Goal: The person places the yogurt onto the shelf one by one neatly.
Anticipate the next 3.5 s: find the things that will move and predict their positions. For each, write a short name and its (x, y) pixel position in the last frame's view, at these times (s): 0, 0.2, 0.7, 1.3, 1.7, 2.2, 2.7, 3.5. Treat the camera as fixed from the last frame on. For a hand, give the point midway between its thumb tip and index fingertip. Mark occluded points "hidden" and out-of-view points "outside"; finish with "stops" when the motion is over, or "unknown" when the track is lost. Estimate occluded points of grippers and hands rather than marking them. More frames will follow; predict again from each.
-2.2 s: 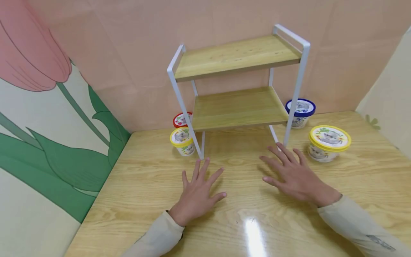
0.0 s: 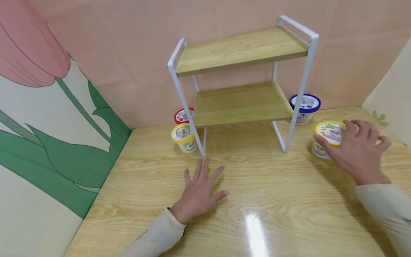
right hand: (341, 131) (340, 131) (341, 132) (341, 131) (341, 133) (340, 136) (341, 137) (346, 142)

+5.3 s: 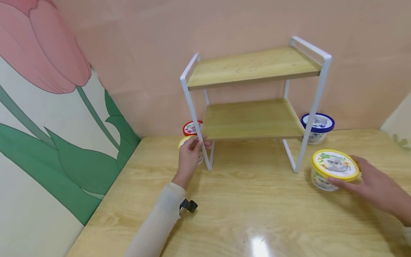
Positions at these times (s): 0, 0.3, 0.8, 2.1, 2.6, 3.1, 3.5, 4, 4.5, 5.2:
yellow-lidded yogurt cup: (333, 170) (332, 171) (320, 175) (310, 177) (309, 177) (308, 178) (307, 178) (307, 177) stops
right hand: (349, 167) (348, 169) (334, 174) (324, 175) (323, 174) (321, 174) (321, 173) (321, 173) (319, 172) (318, 171)

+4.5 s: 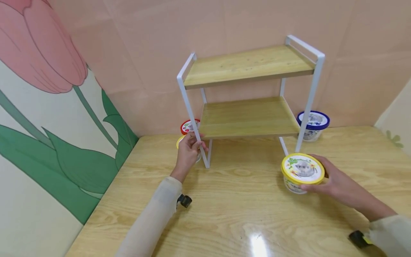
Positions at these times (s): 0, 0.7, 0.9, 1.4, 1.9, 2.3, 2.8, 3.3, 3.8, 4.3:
yellow-lidded yogurt cup: (301, 173) (300, 172) (300, 172) (299, 168) (299, 165) (298, 163) (300, 159) (302, 156) (303, 153) (306, 143)
right hand: (314, 169) (313, 167) (313, 167) (311, 164) (311, 160) (310, 158) (313, 154) (315, 150) (316, 147) (320, 138)

